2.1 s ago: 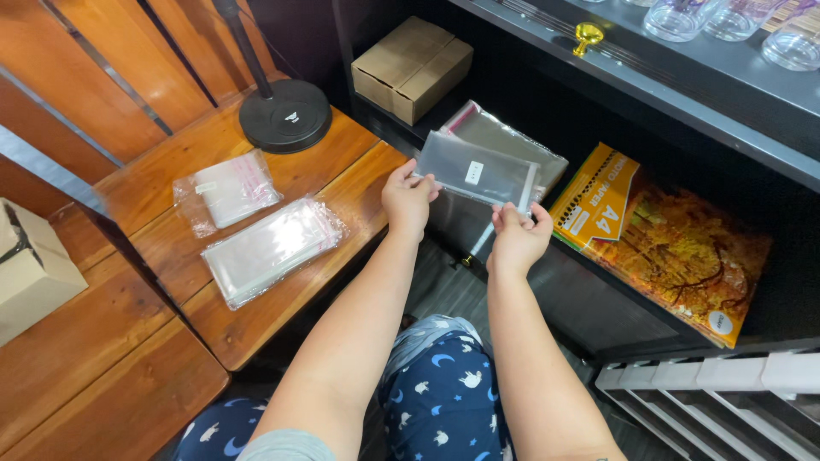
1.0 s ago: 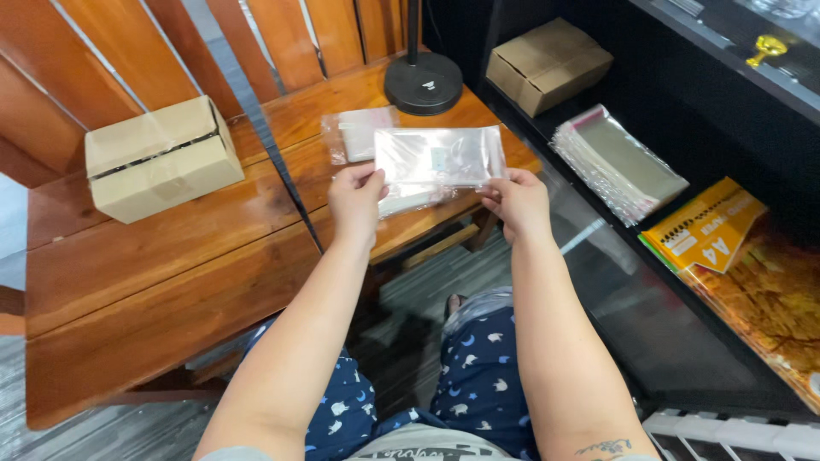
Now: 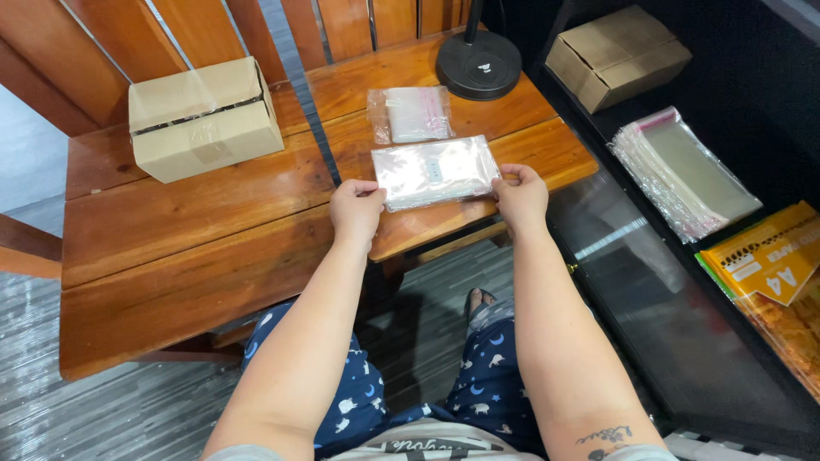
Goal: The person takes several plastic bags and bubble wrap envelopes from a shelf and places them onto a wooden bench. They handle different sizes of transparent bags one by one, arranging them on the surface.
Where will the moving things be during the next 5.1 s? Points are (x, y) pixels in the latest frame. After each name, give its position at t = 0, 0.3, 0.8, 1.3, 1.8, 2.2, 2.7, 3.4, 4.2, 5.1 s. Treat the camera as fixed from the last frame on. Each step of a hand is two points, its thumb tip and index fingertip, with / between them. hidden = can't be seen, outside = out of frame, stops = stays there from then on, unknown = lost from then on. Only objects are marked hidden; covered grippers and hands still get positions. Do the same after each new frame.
clear plastic bag pack with pink strip: (691, 170) (691, 170) (691, 170) (691, 170) (691, 170) (691, 170) (691, 170) (677, 177) (669, 184) (590, 155)
left hand: (385, 192)/(377, 187) (388, 197)/(377, 190) (388, 198)/(378, 191) (377, 183)/(367, 177) (497, 167)/(495, 164) (609, 180)/(605, 171) (648, 183)/(676, 151) (649, 180)/(652, 161) (630, 148)/(616, 141) (542, 144)/(530, 137)
right hand: (496, 182)/(502, 170) (496, 184)/(504, 172) (498, 182)/(504, 174) (523, 171)/(528, 170) (629, 205)/(639, 202) (678, 224)/(713, 219) (671, 214)/(716, 208) (671, 219)/(696, 214) (703, 231)/(704, 237) (647, 204)/(655, 208)

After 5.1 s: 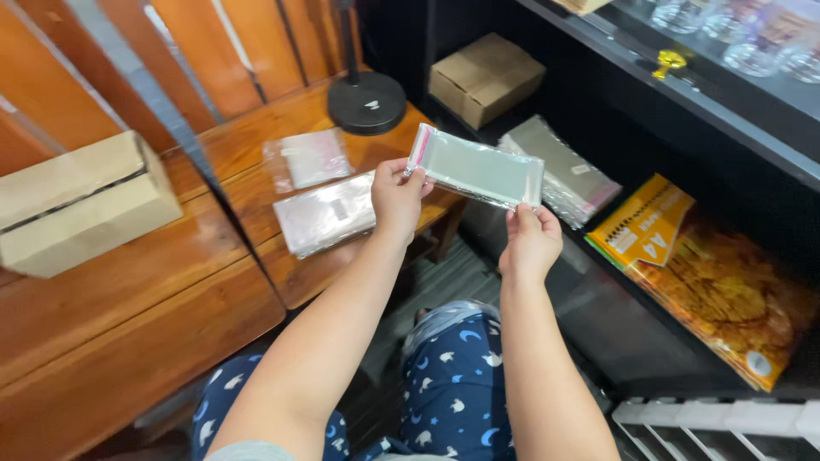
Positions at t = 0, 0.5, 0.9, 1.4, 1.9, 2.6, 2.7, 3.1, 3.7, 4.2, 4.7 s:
clear plastic bag pack with pink strip: (477, 168) (360, 169) (343, 189) (347, 200) (348, 207) (344, 210) stops
left hand: (419, 168)/(409, 163) (305, 210)/(279, 194) (293, 236)/(275, 220) (298, 242)/(282, 224) (297, 247)/(282, 230) (290, 239)/(284, 234) (291, 239)/(284, 234) (290, 245)/(283, 238) (294, 244)/(280, 232) stops
right hand: (525, 204)/(533, 207) (418, 189)/(432, 170) (396, 197)/(404, 177) (398, 202)/(406, 185) (401, 210)/(411, 194) (398, 211)/(404, 197) (397, 212)/(404, 197) (399, 212)/(405, 198) (404, 210)/(406, 197) stops

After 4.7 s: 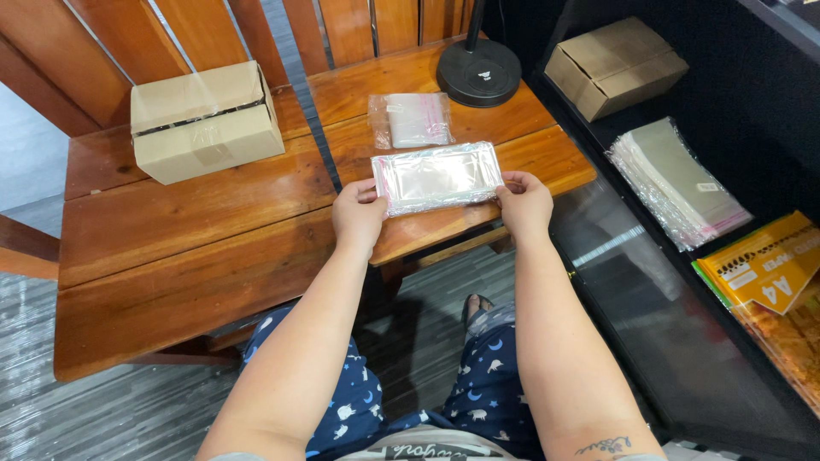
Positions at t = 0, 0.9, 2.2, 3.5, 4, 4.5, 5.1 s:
labeled clear bag pack with pink strip: (682, 181) (682, 181) (682, 181) (679, 185) (678, 188) (669, 191) (657, 188)
left hand: (386, 201)/(375, 182) (421, 164)/(423, 157) (644, 199)/(659, 167) (636, 152)/(624, 146) (632, 153)/(619, 155) (619, 150)/(607, 154) (613, 155)/(606, 151)
right hand: (501, 189)/(505, 177) (580, 188)/(585, 182) (669, 228)/(700, 221) (697, 236)/(712, 247) (724, 244)/(718, 247) (703, 244)/(703, 253) (696, 244)/(698, 248)

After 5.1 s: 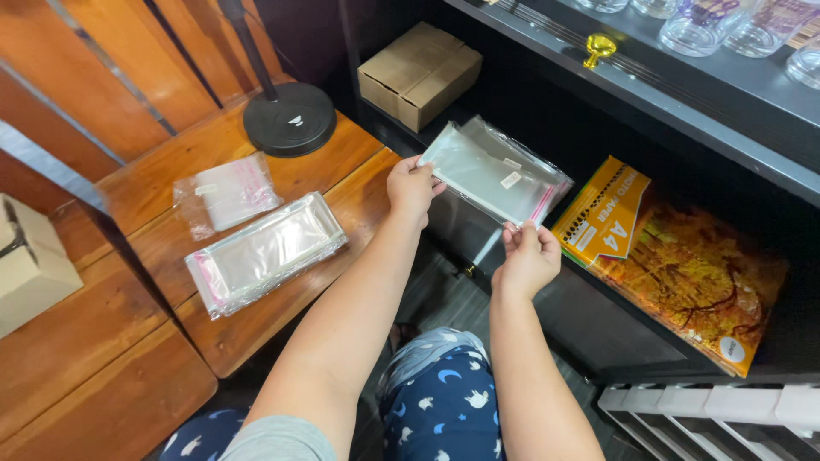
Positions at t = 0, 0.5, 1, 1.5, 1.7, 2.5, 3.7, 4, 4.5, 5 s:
labeled clear bag pack with pink strip: (487, 177) (401, 177) (253, 224) (261, 240) (265, 245) stops
left hand: (429, 164)/(425, 160) (326, 186)/(315, 180) (193, 279)/(165, 266) (210, 293)/(182, 277) (212, 297)/(184, 281) (192, 295)/(186, 289) (201, 302)/(194, 296) stops
right hand: (529, 224)/(533, 227) (469, 210)/(474, 211) (334, 209)/(335, 204) (327, 216)/(331, 212) (328, 222)/(334, 217) (338, 224)/(340, 219) (341, 231)/(343, 228) stops

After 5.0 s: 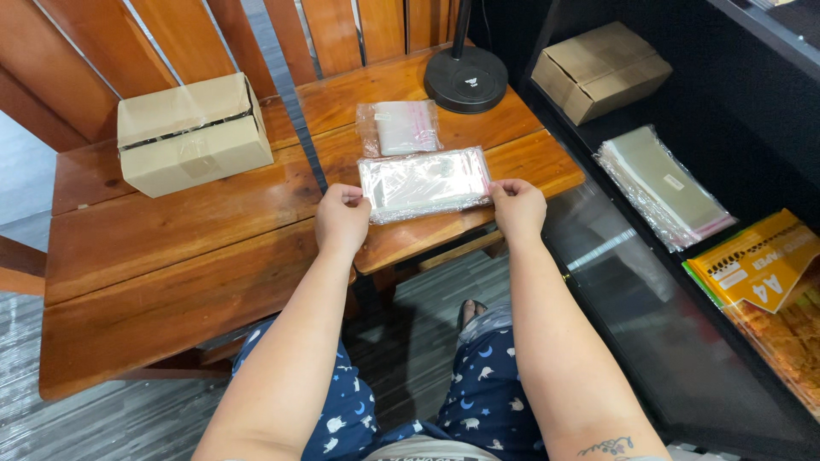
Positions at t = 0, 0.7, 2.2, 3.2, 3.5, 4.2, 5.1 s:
labeled clear bag pack with pink strip: (424, 183) (425, 184) (455, 184) stops
narrow labeled clear bag pack with pink strip: (666, 186) (666, 186) (666, 186) (667, 185) (666, 185) (647, 184) (474, 146)
left hand: (368, 205)/(363, 199) (364, 203)/(353, 191) (631, 179)/(635, 165) (625, 170)/(595, 150) (614, 163)/(600, 145) (600, 169)/(591, 149) (423, 169)/(396, 142)
right hand: (493, 187)/(495, 187) (496, 185)/(497, 187) (648, 226)/(692, 219) (691, 242)/(705, 259) (696, 235)/(703, 248) (676, 237)/(686, 245) (535, 175)/(552, 162)

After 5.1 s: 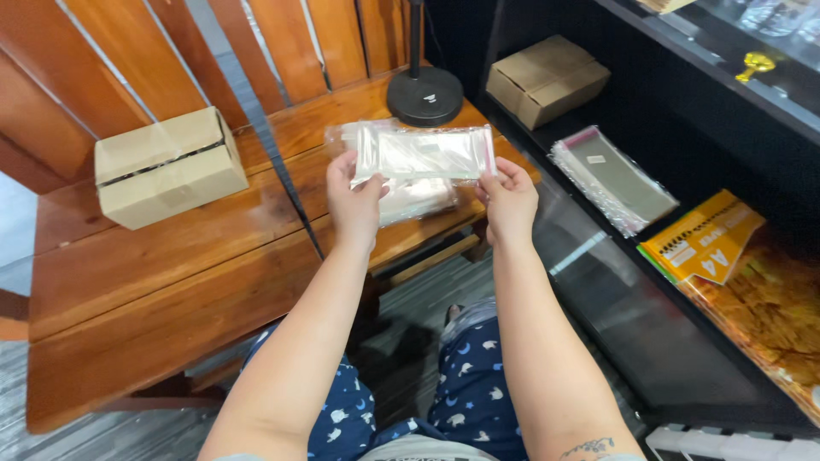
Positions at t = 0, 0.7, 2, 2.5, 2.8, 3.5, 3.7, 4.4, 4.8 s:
narrow labeled clear bag pack with pink strip: (424, 152) (393, 181) (391, 191) stops
left hand: (377, 177)/(351, 154) (348, 211)/(337, 201) (345, 222)/(336, 213) (346, 225)/(335, 214) (347, 226)/(337, 215) (347, 224)/(338, 214) (347, 224)/(338, 214) (349, 222)/(339, 213) (354, 219)/(341, 199)
right hand: (484, 174)/(499, 161) (447, 186)/(455, 169) (449, 195)/(454, 187) (450, 197)/(456, 192) stops

